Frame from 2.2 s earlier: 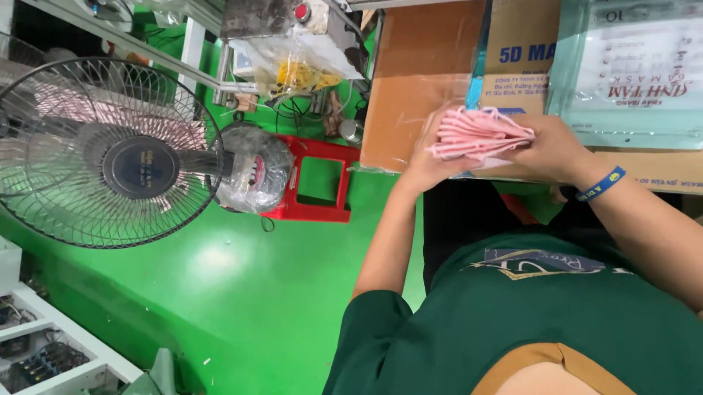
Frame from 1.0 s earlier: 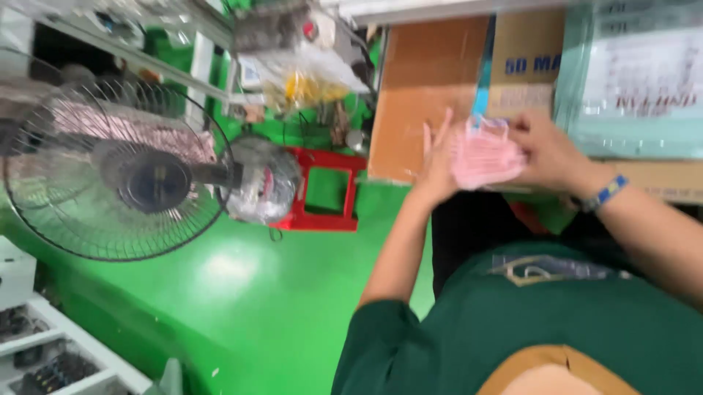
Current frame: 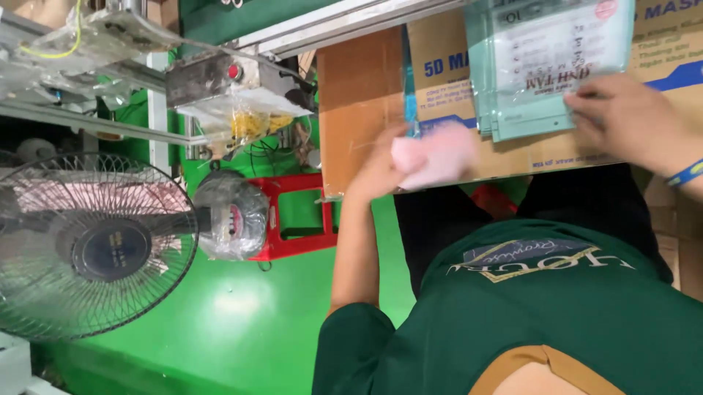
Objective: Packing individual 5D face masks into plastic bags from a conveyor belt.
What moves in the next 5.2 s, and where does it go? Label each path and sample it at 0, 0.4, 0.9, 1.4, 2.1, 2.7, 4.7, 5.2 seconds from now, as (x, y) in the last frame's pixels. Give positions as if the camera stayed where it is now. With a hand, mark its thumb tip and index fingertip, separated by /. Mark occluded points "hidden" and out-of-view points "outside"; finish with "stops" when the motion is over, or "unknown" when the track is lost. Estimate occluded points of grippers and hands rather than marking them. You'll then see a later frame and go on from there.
stack of pink face masks: (437, 155) (556, 189) (541, 195) (501, 96) (528, 149) (561, 215) hidden hidden
clear and teal printed plastic bag: (558, 60) (547, 49) (564, 59) (563, 78) (535, 206) (561, 205) hidden hidden
left hand: (427, 171)/(426, 132) (530, 175)/(543, 157) (507, 190)/(518, 175) (496, 129)/(496, 113) (549, 212)/(549, 202) (532, 190)/(533, 164) (455, 145)/(457, 132) (377, 57)/(345, 29)
right hand: (576, 119)/(570, 101) (560, 101)/(561, 85) (539, 93)/(527, 99) (505, 132)/(496, 92) (548, 200)/(536, 180) (554, 189)/(543, 181) unknown

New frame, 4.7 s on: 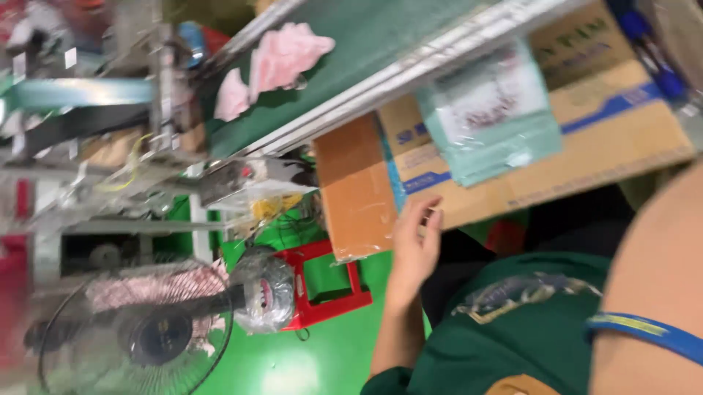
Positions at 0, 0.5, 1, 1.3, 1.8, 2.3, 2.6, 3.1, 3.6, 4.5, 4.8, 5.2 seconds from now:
stack of pink face masks: (286, 57) (286, 57) (317, 62) (407, 51) (440, 213) (405, 221) (414, 219) (421, 224) (488, 233) (509, 242) (510, 244) (505, 245)
clear and teal printed plastic bag: (491, 110) (491, 110) (491, 110) (491, 110) (491, 110) (491, 110) (491, 110) (491, 110) (491, 110) (491, 110) (456, 149) (444, 155)
left hand: (438, 216)/(439, 204) (367, 145)/(339, 126) (324, 71)/(320, 59) (401, 87)/(386, 66) (429, 213)/(398, 172) (412, 233)/(388, 193) (420, 225)/(403, 198) (425, 250)/(416, 219) (476, 236)/(489, 207) (491, 234)/(501, 221) (488, 235)/(495, 223) (491, 237)/(492, 225)

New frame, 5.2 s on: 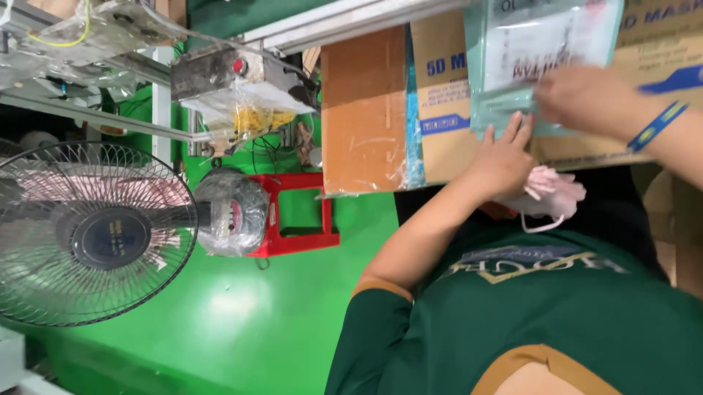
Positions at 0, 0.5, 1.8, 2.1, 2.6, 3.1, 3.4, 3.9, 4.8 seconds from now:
stack of pink face masks: (549, 193) (549, 197) (557, 185) (556, 176) (495, 126) (507, 111) (495, 135) (540, 83) (554, 194)
clear and teal printed plastic bag: (544, 57) (549, 52) (556, 44) (548, 44) (564, 53) (557, 118) (574, 91) (533, 89) (541, 175)
left hand: (521, 184)/(522, 171) (520, 182)/(531, 175) (530, 173)/(537, 153) (523, 175)/(530, 158) (483, 128)/(487, 107) (472, 131)/(472, 99) (472, 138)/(484, 105) (502, 130)/(510, 116) (509, 172)/(497, 166)
right hand: (543, 114)/(545, 99) (540, 117)/(550, 110) (543, 82)/(535, 65) (546, 74)/(528, 68) (536, 99)/(532, 78) (557, 84)/(543, 79) (540, 105)/(526, 80) (504, 170)/(487, 131) (576, 155)/(563, 147)

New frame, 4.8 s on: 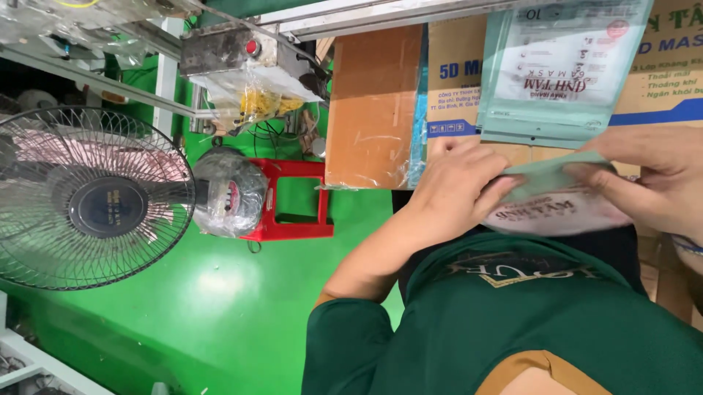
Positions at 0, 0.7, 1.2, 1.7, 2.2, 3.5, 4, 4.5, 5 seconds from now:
stack of pink face masks: hidden hidden outside outside (501, 86) (482, 152) (471, 161) (541, 202) (539, 208)
clear and teal printed plastic bag: (558, 71) (558, 71) (558, 71) (558, 71) (558, 71) (558, 71) (558, 71) (572, 69) (560, 73)
left hand: (514, 185)/(502, 177) (504, 171)/(492, 165) outside outside (462, 124)/(425, 31) (460, 170)/(453, 139) (464, 180)/(465, 135) (508, 196)/(531, 183) (501, 199)/(520, 185)
right hand: (581, 175)/(569, 165) (579, 160)/(568, 163) unknown

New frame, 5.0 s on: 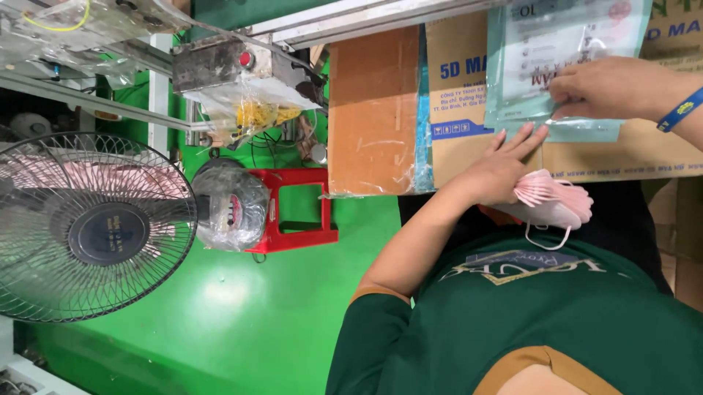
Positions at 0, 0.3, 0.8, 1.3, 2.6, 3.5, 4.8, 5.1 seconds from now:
stack of pink face masks: (551, 201) (553, 202) (518, 164) (543, 90) (573, 200) hidden hidden hidden
clear and teal printed plastic bag: (566, 64) (569, 59) (575, 86) (602, 88) (595, 181) hidden hidden hidden
stack of pink face masks: outside outside outside outside outside outside (462, 175) (460, 170)
left hand: (510, 194)/(529, 179) (509, 198)/(524, 185) (496, 168)/(510, 150) (511, 135)/(521, 129) (520, 175)/(513, 162) outside (450, 171)/(441, 139) (454, 180)/(441, 140)
right hand: (560, 115)/(566, 98) (559, 106)/(559, 90) (558, 108)/(545, 99) (516, 149)/(516, 109) (601, 142)/(590, 135) (670, 32)/outside (475, 182)/(459, 140) (465, 192)/(452, 152)

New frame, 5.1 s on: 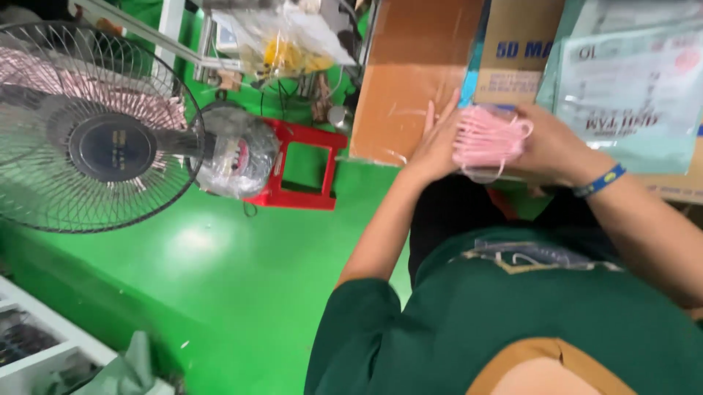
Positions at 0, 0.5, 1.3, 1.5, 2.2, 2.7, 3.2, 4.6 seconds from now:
stack of pink face masks: (489, 140) (534, 127) (598, 207) (590, 211) (534, 132) (584, 90) hidden (629, 185)
clear and teal printed plastic bag: (628, 97) (628, 97) (628, 97) (624, 75) (649, 84) (627, 87) (553, 193) (597, 182)
left hand: (477, 152)/(475, 108) (494, 166)/(491, 74) (542, 205)/(573, 191) (534, 202)/(567, 194) (513, 134)/(516, 118) (521, 132)/(546, 115) (550, 203)/(555, 185) (546, 168)/(540, 156)
right hand: (491, 164)/(486, 120) (526, 166)/(515, 142) (596, 143)/(606, 131) (605, 141)/(613, 136) (590, 122)/(579, 102) (527, 167)/(534, 121) (567, 206)/(556, 170) (658, 174)/(636, 166)

